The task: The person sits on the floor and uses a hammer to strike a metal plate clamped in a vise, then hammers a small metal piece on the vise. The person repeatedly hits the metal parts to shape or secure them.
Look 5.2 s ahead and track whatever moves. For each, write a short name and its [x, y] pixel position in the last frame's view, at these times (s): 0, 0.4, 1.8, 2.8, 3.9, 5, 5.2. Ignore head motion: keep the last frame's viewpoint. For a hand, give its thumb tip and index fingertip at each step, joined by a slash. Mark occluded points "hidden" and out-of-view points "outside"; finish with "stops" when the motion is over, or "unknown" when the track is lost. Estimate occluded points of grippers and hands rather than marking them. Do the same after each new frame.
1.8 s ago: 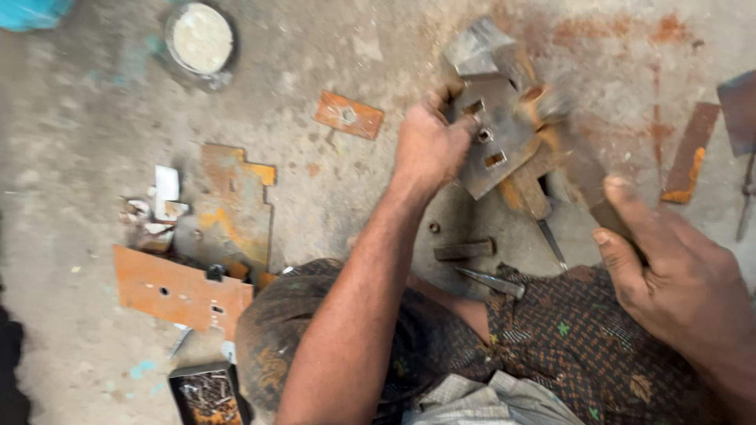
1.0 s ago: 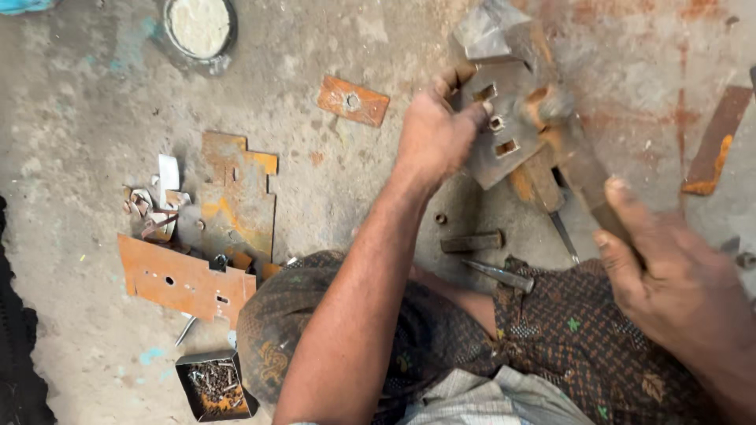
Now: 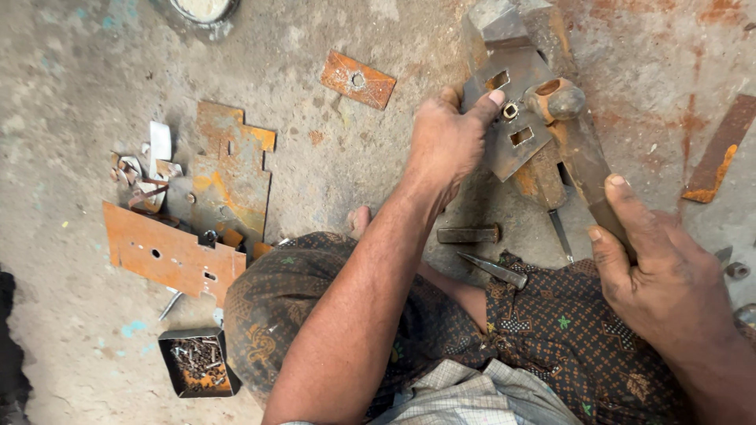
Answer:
ball-peen hammer with wooden handle: [588, 169] [602, 167] [617, 165] [647, 156] [655, 169] [642, 84] [657, 71]
grey metal lock plate with slots: [510, 111] [515, 109] [521, 106] [523, 106] [523, 107] [550, 99] [571, 106]
left hand: [499, 96]/[487, 99] [509, 79]/[498, 96] [514, 75]/[500, 82] [513, 75]/[501, 78] [513, 75]/[498, 80] [524, 107]/[521, 105] [553, 135]/[547, 128]
right hand: [596, 235]/[616, 184] [600, 235]/[627, 173] [627, 224]/[658, 196] [635, 214]/[673, 179] [632, 218]/[677, 183] [568, 145]/[607, 140] [571, 131]/[603, 120]

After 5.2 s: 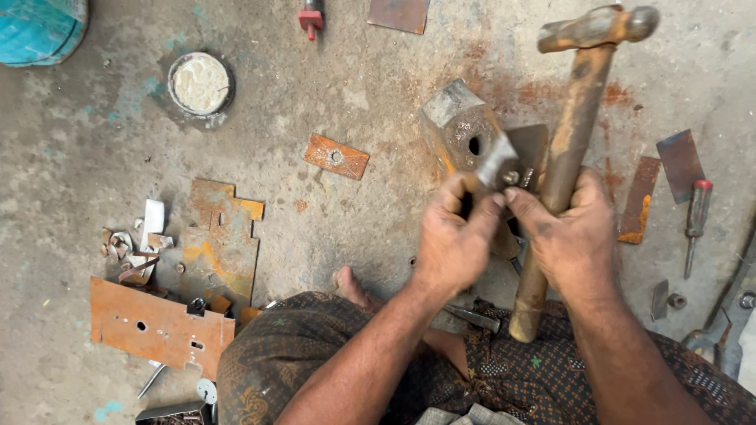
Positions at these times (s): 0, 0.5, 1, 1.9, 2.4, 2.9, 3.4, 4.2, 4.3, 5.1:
ball-peen hammer with wooden handle: [571, 148] [531, 158] [483, 121] [476, 124] [636, 186] [565, 210] [568, 202] [562, 215] [582, 205] [560, 206]
grey metal lock plate with slots: [512, 175] [490, 198] [464, 184] [468, 182] [472, 178] stops
left hand: [500, 198]/[496, 192] [490, 199]/[501, 202] [450, 189]/[456, 181] [492, 213]/[448, 138] [490, 207]/[446, 133] [494, 205]/[448, 130] stops
right hand: [515, 194]/[539, 184] [520, 214]/[538, 169] [475, 183]/[497, 139] [476, 180]/[499, 147] [620, 246]/[638, 189] [591, 268]/[595, 221] [599, 261]/[608, 217] [595, 267]/[597, 220] [597, 260]/[604, 216] [593, 259]/[592, 210]

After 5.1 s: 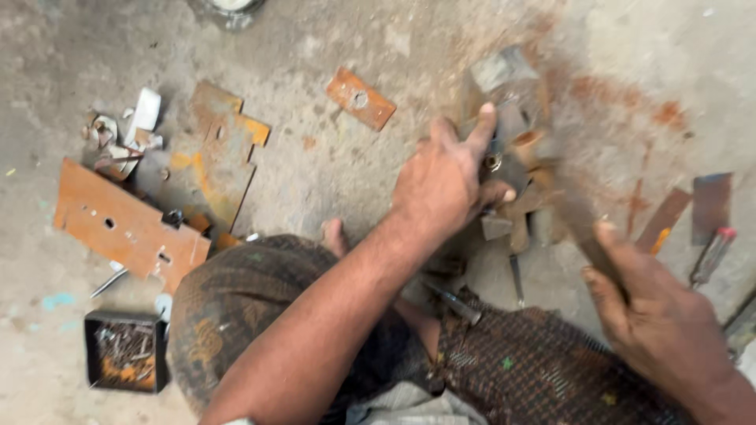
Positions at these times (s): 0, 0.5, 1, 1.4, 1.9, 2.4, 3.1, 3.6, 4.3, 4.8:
ball-peen hammer with wooden handle: [576, 218] [575, 224] [609, 228] [576, 217] [576, 224] [622, 226] [567, 232] [649, 238] [567, 232] [629, 233]
right hand: [593, 281]/[609, 231] [586, 284]/[599, 232] [593, 285]/[610, 241] [593, 282]/[609, 232] [589, 279]/[609, 232] [605, 275]/[636, 229] [593, 297]/[612, 252] [607, 285]/[642, 233] [583, 294]/[604, 245] [597, 288]/[625, 234]

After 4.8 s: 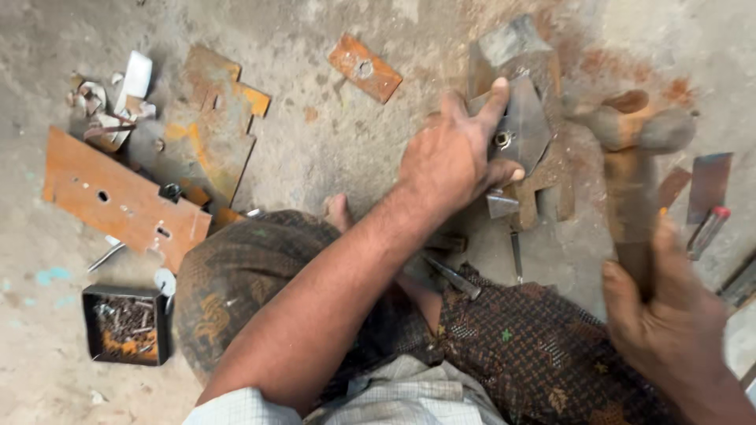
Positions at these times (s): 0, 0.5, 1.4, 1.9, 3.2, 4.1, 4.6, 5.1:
ball-peen hammer with wooden handle: [631, 213] [587, 199] [648, 192] [560, 200] [560, 208] [572, 216] [639, 225] [574, 218]
grey metal lock plate with slots: [509, 139] [509, 138] [502, 164] [474, 139] [496, 140] [502, 143] stops
left hand: [518, 177]/[500, 78] [518, 176]/[503, 75] [501, 138]/[469, 129] [491, 172]/[483, 174] [502, 149]/[465, 70] [510, 186]/[491, 84] stops
right hand: [597, 266]/[627, 213] [595, 264]/[621, 212] [594, 248]/[629, 226] [548, 256]/[573, 229] [558, 264]/[585, 222] [574, 290]/[609, 263] [601, 289]/[621, 282] [584, 292]/[616, 272]

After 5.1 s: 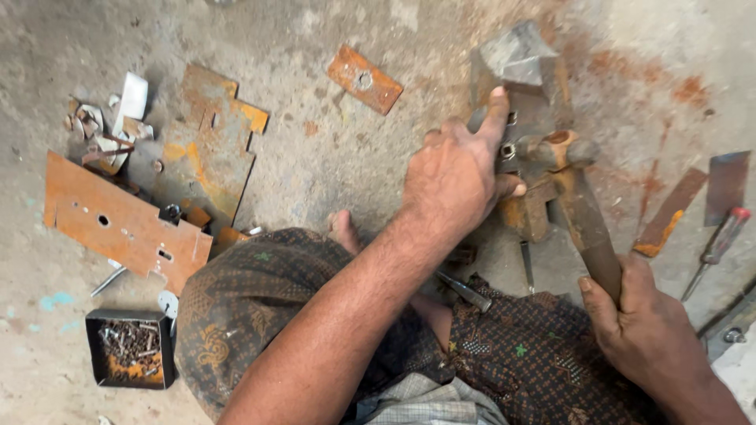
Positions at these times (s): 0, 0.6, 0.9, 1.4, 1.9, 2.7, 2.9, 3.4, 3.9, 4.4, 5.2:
ball-peen hammer with wooden handle: [587, 222] [585, 224] [592, 227] [666, 219] [587, 219] [664, 234] [617, 217] [589, 222] [654, 219] [595, 214] [639, 184]
grey metal lock plate with slots: [513, 150] [514, 150] [513, 151] [516, 149] [516, 149] [516, 150] [515, 148] [513, 149] [515, 149] [513, 147] [502, 163]
left hand: [521, 192]/[496, 88] [522, 193]/[497, 89] [523, 192]/[498, 88] [521, 195]/[499, 89] [522, 196]/[497, 90] [524, 191]/[495, 89] [520, 189]/[497, 86] [522, 190]/[498, 87] [523, 194]/[503, 85] [522, 190]/[496, 83] [489, 163]/[473, 150]
right hand: [602, 299]/[634, 277] [603, 292]/[636, 278] [599, 289]/[637, 276] [625, 281]/[662, 270] [595, 292]/[630, 273] [612, 287]/[649, 275] [608, 290]/[644, 273] [598, 286]/[633, 275] [620, 284]/[657, 280] [596, 273]/[631, 260] [567, 242]/[583, 240]

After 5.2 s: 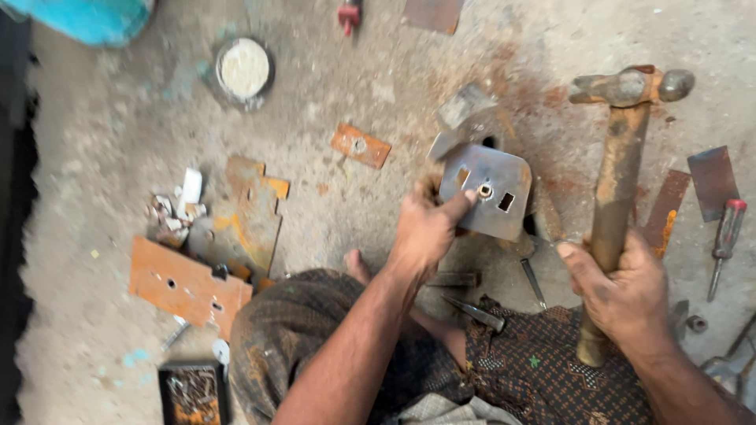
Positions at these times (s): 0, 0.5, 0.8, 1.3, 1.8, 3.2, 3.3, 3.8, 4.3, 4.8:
ball-peen hammer with wooden handle: [615, 189] [662, 191] [600, 197] [630, 190] [618, 214] [553, 223] [570, 219] [653, 241] [582, 229] [539, 225]
grey metal lock plate with slots: [486, 190] [540, 260] [518, 281] [470, 177] [481, 182] [474, 185] [475, 185] [472, 187] stops
left hand: [472, 192]/[460, 183] [469, 299]/[468, 271] [509, 262]/[503, 247] [460, 162]/[452, 162] [469, 166]/[464, 168] [464, 168]/[458, 181] [463, 168]/[456, 177] [461, 172]/[450, 180] stops
right hand: [564, 252]/[581, 248] [590, 247]/[607, 225] [556, 251]/[568, 230] [589, 245]/[594, 239] [610, 269]/[619, 241] [575, 279]/[578, 265] [576, 281]/[579, 267] [578, 294]/[580, 282] [568, 288]/[571, 278] [555, 274]/[558, 268]

